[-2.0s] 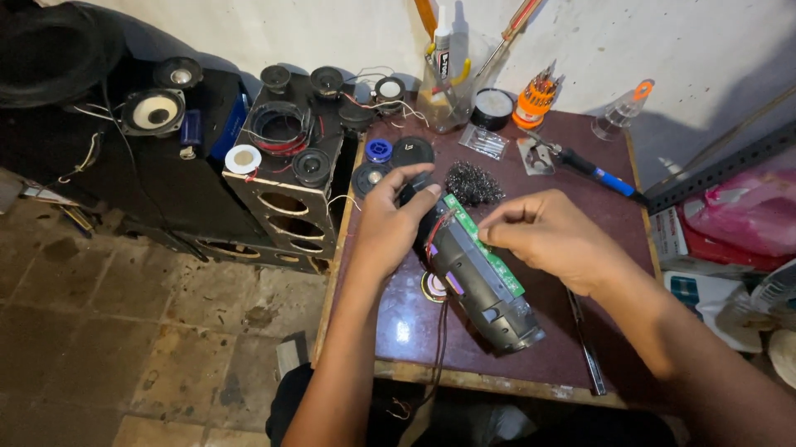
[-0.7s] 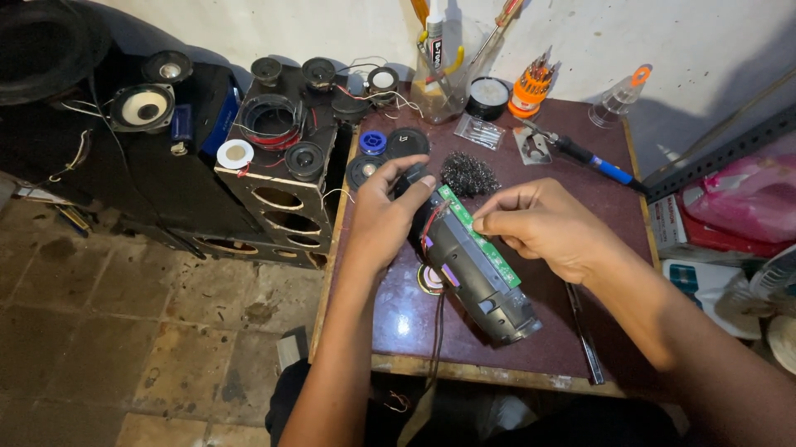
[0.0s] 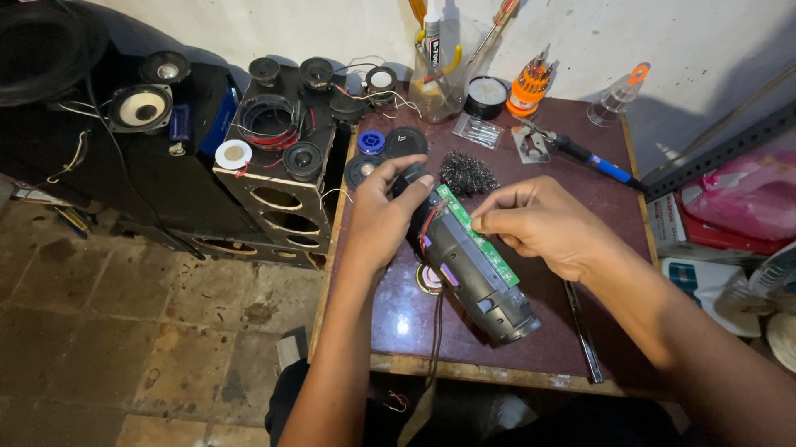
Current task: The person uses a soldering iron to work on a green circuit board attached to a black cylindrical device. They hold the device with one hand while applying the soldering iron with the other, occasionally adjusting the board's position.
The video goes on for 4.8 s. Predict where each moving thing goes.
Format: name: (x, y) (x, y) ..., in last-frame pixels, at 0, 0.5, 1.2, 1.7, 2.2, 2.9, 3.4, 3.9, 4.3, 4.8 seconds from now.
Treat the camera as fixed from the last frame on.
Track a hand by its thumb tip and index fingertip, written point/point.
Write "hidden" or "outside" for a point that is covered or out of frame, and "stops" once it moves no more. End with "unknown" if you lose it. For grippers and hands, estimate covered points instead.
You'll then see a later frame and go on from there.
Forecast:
left hand: (428, 178)/(424, 153) (429, 178)/(424, 154) (427, 179)/(424, 156) (429, 177)/(424, 155) (428, 177)/(423, 153) (428, 178)/(425, 155) (439, 193)/(433, 151) (447, 202)/(449, 162) (448, 198)/(449, 164) (448, 198)/(451, 182)
right hand: (482, 229)/(472, 229) (481, 230)/(472, 230) (482, 223)/(468, 218) (469, 208)/(460, 198) (465, 202)/(456, 197) (467, 203)/(456, 199) (479, 221)/(465, 216) (485, 235)/(473, 225) stops

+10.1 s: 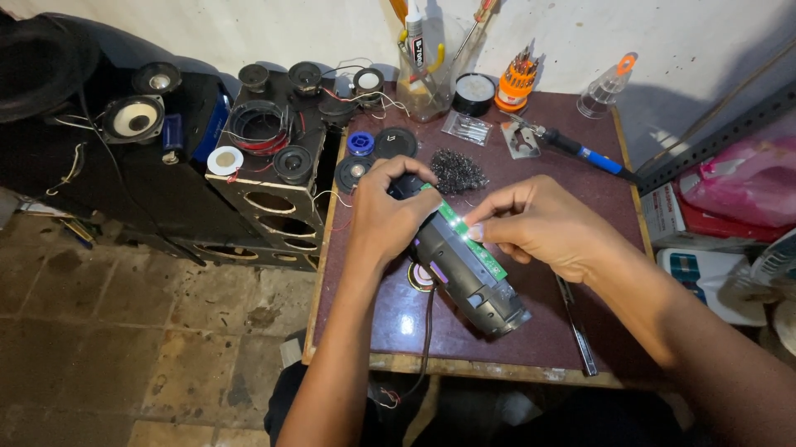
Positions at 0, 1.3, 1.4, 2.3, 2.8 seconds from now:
left hand: (432, 193)/(436, 177) (434, 198)/(436, 175) (433, 197)/(437, 174) (424, 187)/(424, 148) (398, 170)/(377, 124)
right hand: (479, 239)/(470, 228) (478, 239)/(468, 226) (477, 239)/(468, 226) (500, 226)/(490, 216) (559, 202)/(547, 189)

